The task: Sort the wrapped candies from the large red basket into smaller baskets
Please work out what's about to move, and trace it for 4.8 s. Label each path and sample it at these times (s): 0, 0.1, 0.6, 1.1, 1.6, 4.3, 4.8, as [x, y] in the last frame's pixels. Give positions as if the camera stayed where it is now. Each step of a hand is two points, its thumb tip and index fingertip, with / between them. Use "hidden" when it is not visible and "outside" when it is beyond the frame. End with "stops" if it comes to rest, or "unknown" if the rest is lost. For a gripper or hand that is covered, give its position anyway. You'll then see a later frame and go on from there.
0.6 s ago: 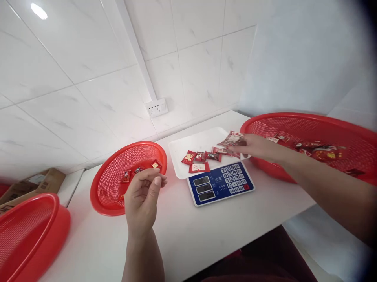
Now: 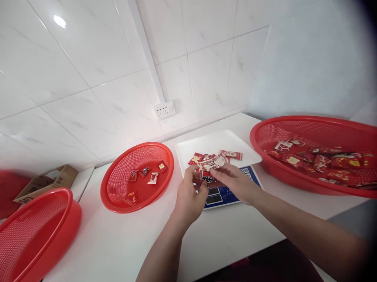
bunch of red and white wrapped candies: [214, 162] [229, 162] [260, 209] [264, 221] [259, 222] [253, 217] [268, 210]
small red wrapped candy: [200, 176] [201, 181] [208, 162] stops
empty small red basket: [35, 235] [35, 235] [35, 235] [35, 235] [35, 235] hidden [132, 197]
left hand: [204, 183]/[201, 169] [205, 183]/[206, 173] [207, 166]/[211, 160] [256, 249]/[254, 253] [247, 239]/[244, 232] unknown
right hand: [209, 169]/[199, 168] [226, 166]/[214, 167] [255, 216]/[245, 212] [265, 228]/[249, 224] [259, 228]/[249, 226] [253, 220]/[244, 215] [262, 212]/[253, 206]

